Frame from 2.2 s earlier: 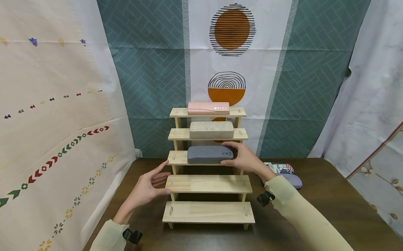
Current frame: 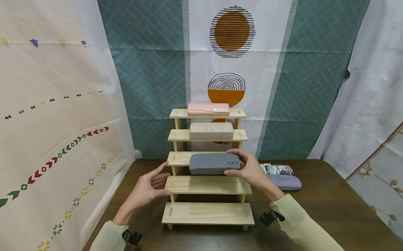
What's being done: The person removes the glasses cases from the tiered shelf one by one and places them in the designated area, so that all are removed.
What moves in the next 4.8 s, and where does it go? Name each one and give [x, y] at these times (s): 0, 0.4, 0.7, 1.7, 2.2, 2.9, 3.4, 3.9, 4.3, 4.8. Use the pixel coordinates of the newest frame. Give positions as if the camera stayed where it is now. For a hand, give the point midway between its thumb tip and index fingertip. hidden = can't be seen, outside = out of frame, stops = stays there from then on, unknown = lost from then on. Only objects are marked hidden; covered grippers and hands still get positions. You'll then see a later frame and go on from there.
gray glasses case: [215, 164] [221, 166] [228, 170] [264, 183] [285, 185] [294, 191] [295, 194] [293, 194] stops
right hand: [224, 162] [231, 165] [238, 168] [274, 183] [294, 186] [304, 191] [303, 193] [301, 193] [299, 192] [298, 193]

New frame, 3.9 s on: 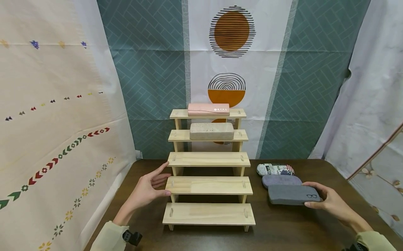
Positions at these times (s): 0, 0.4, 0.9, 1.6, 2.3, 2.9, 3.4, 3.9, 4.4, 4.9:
right hand: [303, 193] [301, 193] [299, 193] [299, 195] [299, 196] [301, 196] [301, 196] [301, 196] [301, 193] [283, 193]

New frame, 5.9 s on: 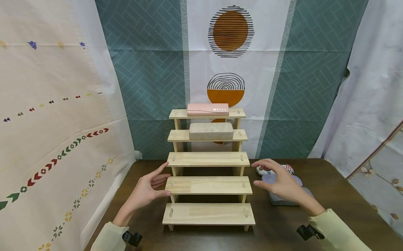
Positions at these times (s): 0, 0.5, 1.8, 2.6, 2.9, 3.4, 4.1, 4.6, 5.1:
right hand: [251, 174] [239, 153] [223, 129] [224, 131] [221, 131] [220, 131] [221, 131] [222, 131] [226, 132]

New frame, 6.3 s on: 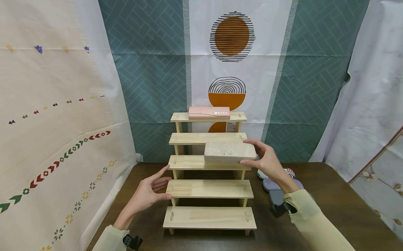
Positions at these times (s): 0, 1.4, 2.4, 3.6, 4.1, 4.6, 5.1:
beige glasses case: [230, 152] [256, 177] [285, 193] [303, 211] [305, 216] stops
right hand: [241, 151] [267, 176] [297, 193] [315, 207] [317, 212] [314, 213] [313, 215]

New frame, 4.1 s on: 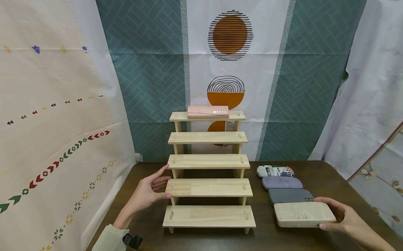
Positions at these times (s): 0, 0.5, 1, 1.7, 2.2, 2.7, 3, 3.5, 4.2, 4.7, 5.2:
beige glasses case: [304, 214] [303, 215] [304, 216] [302, 215] [303, 217] [303, 216] [288, 213] stops
right hand: [316, 210] [313, 211] [312, 213] [311, 215] [310, 216] [311, 215] [312, 211] [297, 196] [258, 159] [238, 128] [226, 112]

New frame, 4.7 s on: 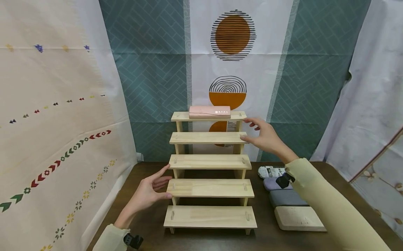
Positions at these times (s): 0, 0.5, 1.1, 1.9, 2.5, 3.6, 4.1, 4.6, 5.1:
pink glasses case: [210, 112] [210, 112] [210, 112] [211, 113] [212, 113] [218, 123] [224, 132] [234, 142] [246, 153]
right hand: [240, 129] [228, 112] [221, 112] [219, 113] [221, 111] [230, 122] [237, 131] [247, 142] [260, 154]

